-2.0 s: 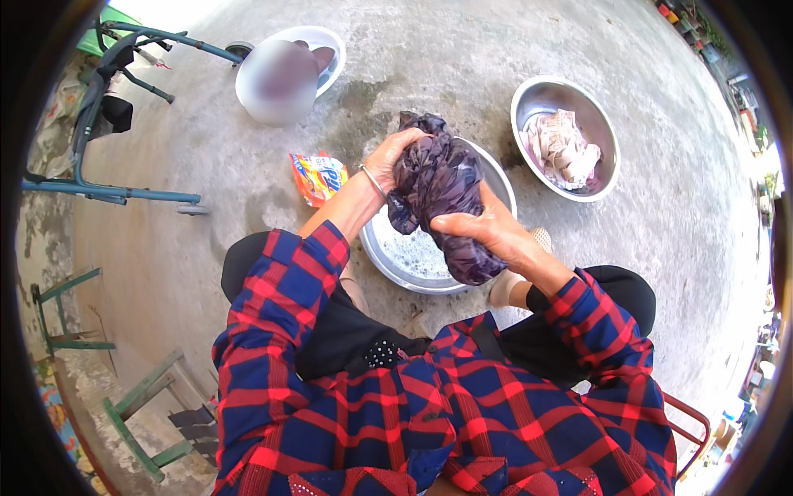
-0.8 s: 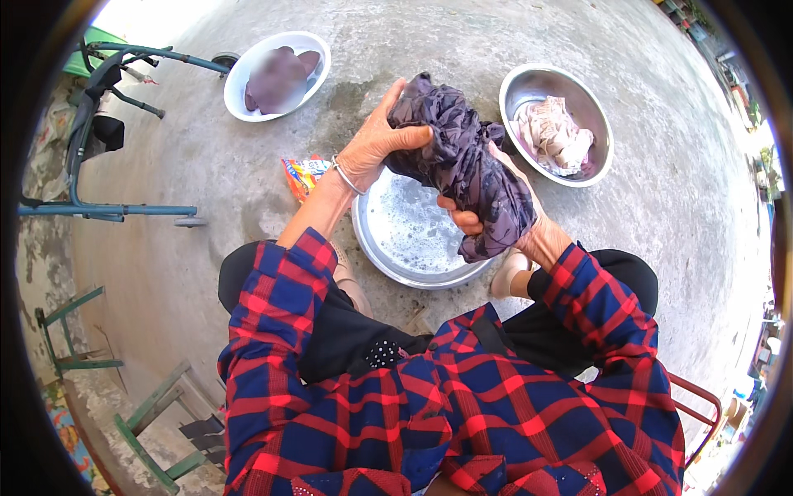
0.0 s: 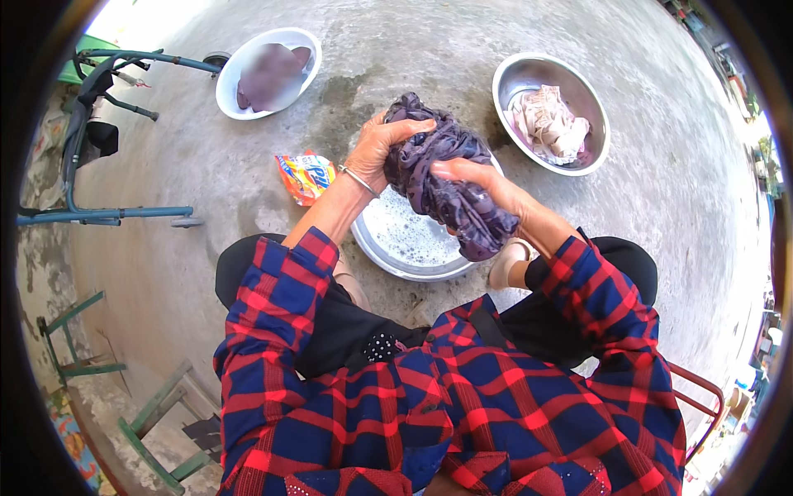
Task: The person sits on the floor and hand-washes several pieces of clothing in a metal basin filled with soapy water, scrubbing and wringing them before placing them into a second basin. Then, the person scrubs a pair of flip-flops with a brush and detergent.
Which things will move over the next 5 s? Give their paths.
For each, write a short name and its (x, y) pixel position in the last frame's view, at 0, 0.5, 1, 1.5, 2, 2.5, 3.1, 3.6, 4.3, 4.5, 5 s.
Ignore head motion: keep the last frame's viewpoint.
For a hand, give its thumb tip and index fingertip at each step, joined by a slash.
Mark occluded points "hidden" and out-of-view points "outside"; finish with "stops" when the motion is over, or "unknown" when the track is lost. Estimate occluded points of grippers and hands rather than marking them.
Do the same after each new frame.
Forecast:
dark purple patterned garment: (444, 176) (442, 173) (451, 196) (450, 155) (435, 179) (431, 197) (445, 171) (416, 121) (421, 141) (392, 139) (434, 189)
left hand: (426, 124)/(427, 117) (438, 139)/(422, 129) (432, 144)/(413, 141) (402, 110)/(396, 53) (418, 104)/(418, 112) (432, 153)/(424, 153) (449, 143)/(452, 136) (404, 86)/(390, 72) (374, 87)/(437, 100) (409, 126)/(428, 123) (451, 178)/(456, 179)
right hand: (438, 164)/(427, 181) (434, 189)/(439, 181) (446, 153)/(427, 178) (472, 143)/(441, 162) (452, 149)/(424, 184) (413, 208)/(425, 206) (438, 184)/(444, 158) (480, 116)/(436, 145) (446, 117)/(441, 98) (399, 200)/(394, 184) (391, 274)/(394, 262)

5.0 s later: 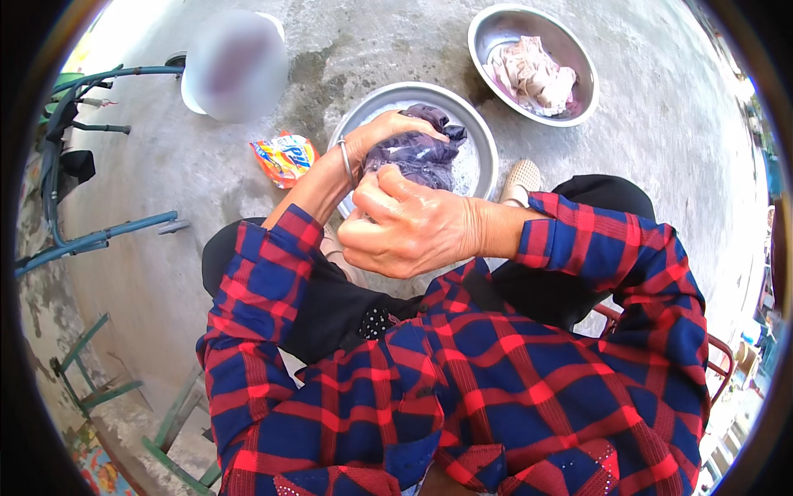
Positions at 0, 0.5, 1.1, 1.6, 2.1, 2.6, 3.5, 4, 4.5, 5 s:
dark purple patterned garment: (415, 151) (429, 163) (409, 111) (410, 146) (406, 183) (417, 166) (519, 39) stops
left hand: (432, 138)/(438, 139) (457, 147)/(457, 138) (346, 54)/(367, 53) (368, 53)/(385, 48) (423, 113)/(400, 113) (418, 99)/(391, 96) (383, 131)/(363, 103) (387, 159)/(380, 138) (283, 112)/(282, 119) (348, 123)/(346, 131)
right hand: (377, 249)/(378, 236) (401, 246)/(397, 232) (426, 55)/(407, 66) (418, 106)/(398, 124) (399, 173)/(402, 176) (417, 147)/(405, 159) (542, 69)/(538, 70) (449, 183)/(438, 161) (473, 218)/(483, 220) (478, 212)/(484, 208)

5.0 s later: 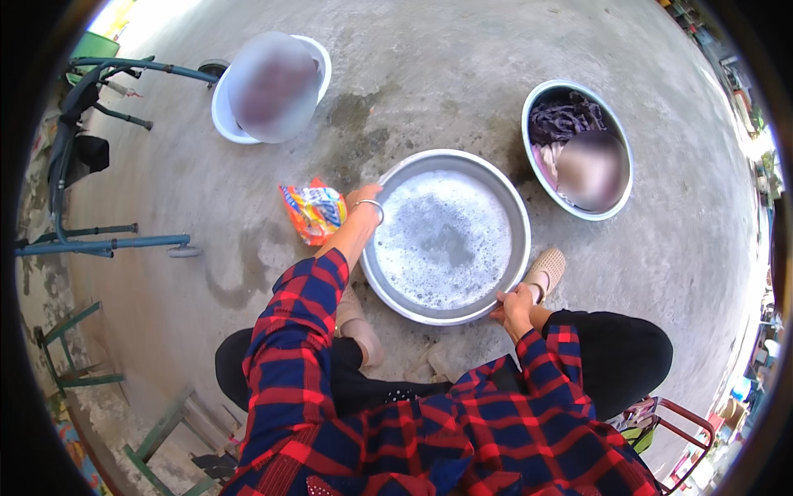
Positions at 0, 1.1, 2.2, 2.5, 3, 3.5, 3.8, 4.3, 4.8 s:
wide metal basin of soapy water: (445, 237) (425, 89) stops
white plastic basin: (271, 89) (271, 89) (287, 114) (291, 129) (330, 189) (406, 223) (415, 223) stops
orange detergent bag: (313, 211) (313, 211) (314, 223) (378, 218) (542, 232) (593, 247) stops
purple strap shoe: hidden hidden hidden (306, 137) (346, 195) (426, 228) (436, 228) (434, 224) (432, 222)
purple strap shoe: hidden hidden hidden (277, 121) (307, 179) (379, 221) (390, 220) (389, 216) (388, 205)
left hand: (378, 183)/(375, 189) (359, 80)/(355, 83) (313, 156)/(317, 150) (318, 176)/(322, 168) (367, 238)/(370, 228) (467, 261)/(465, 254) (480, 262)/(476, 254) (386, 244)/(370, 236) (384, 228)/(368, 205)
right hand: (498, 293)/(504, 288) (497, 107)/(496, 111) (320, 208)/(319, 205) (403, 222)/(398, 213) (556, 238)/(556, 226) (602, 256)/(608, 252) (598, 262)/(601, 260) (435, 252)/(439, 232) (432, 260)/(438, 235)

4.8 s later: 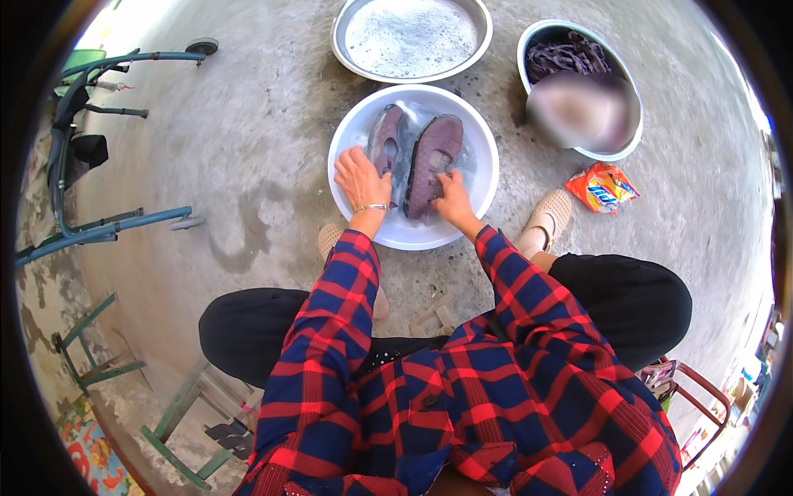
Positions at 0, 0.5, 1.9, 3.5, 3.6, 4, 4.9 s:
purple strap shoe: (434, 165) (441, 189) (342, 144) (403, 210) (404, 207) (418, 220) (407, 224)
purple strap shoe: (385, 149) (397, 152) (401, 149) (415, 148) stops
blue and pink scrub brush: hidden hidden (442, 160) (408, 200) (408, 188) (416, 165) (404, 205)
left hand: (382, 171)/(363, 148) (415, 165)/(413, 182) (332, 142)/(345, 139) (402, 209)/(408, 206) (406, 212)/(414, 204) (411, 224)/(422, 208) (411, 229)/(418, 219)
right hand: (436, 204)/(441, 178) (452, 184)/(443, 178) (416, 166)/(406, 167) (415, 211)/(415, 187) (420, 203)/(422, 181) (421, 188)/(423, 172) (415, 219)/(419, 202)

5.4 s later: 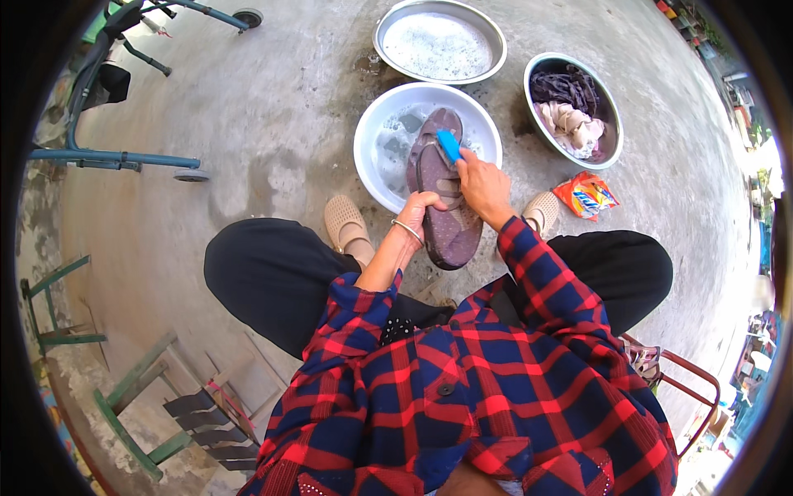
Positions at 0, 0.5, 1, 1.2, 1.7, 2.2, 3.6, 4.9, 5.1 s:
purple strap shoe: (446, 201) (428, 187) (426, 192) (429, 187) (440, 195) (432, 191) (413, 165) (425, 171) (415, 173)
blue and pink scrub brush: (452, 151) (421, 168) (424, 160) (428, 167) (439, 139) (443, 139) (432, 200) (422, 186) (419, 195)
left hand: (438, 203)/(449, 193) (422, 195)/(433, 180) (420, 200)/(434, 179) (427, 194)/(439, 175) (433, 199)/(445, 181) (425, 196)/(439, 176) (366, 148)/(407, 143) (401, 162)/(417, 162) (417, 177)/(416, 168)
right hand: (454, 168)/(457, 157) (439, 181)/(441, 165) (437, 177)/(456, 168) (443, 176)/(464, 171) (451, 155)/(473, 151) (453, 161)/(475, 159) (450, 207)/(469, 191) (430, 205)/(450, 205) (443, 201)/(457, 209)

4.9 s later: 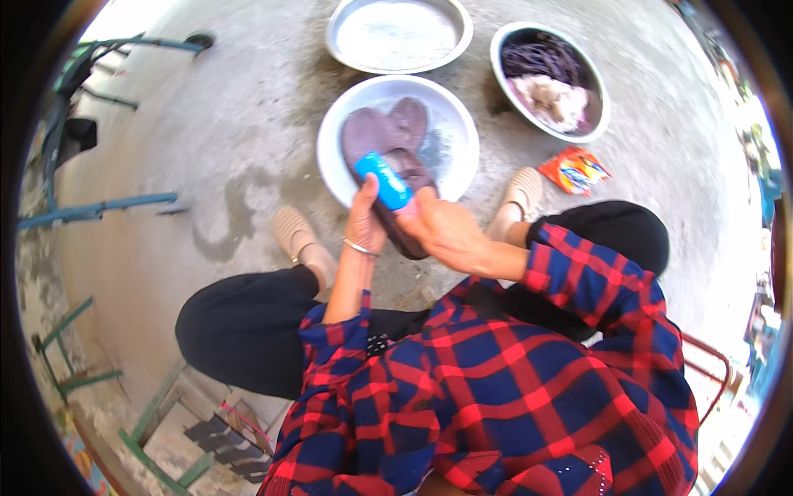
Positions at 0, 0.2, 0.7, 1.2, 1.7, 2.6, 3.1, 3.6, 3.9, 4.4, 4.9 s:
purple strap shoe: (390, 177) (382, 179) (390, 186) (399, 182) (415, 175) (408, 178) (411, 197) (416, 198) (407, 187) (398, 183) (365, 171)
blue and pink scrub brush: (392, 192) (393, 201) (385, 208) (396, 206) (414, 206) (407, 213) (413, 231) (416, 227) (410, 216) (406, 210) (374, 198)
left hand: (361, 174)/(382, 168) (384, 184)/(385, 173) (379, 183)/(382, 177) (394, 181)/(397, 179) (413, 179)/(412, 176) (400, 183)/(409, 160) (407, 202)/(414, 178) (413, 197)/(419, 173) (397, 183)/(405, 167) (389, 176)/(400, 158) (350, 173)/(365, 158)
right hand: (398, 216)/(422, 210) (409, 212)/(428, 215) (596, 172)/(588, 167) (569, 169)/(571, 168) (567, 172)/(568, 173) (473, 102)/(477, 111) (394, 122)/(423, 114) (403, 143)/(401, 138) (408, 123)/(411, 118) (405, 129)/(395, 121) (412, 170)/(412, 157)

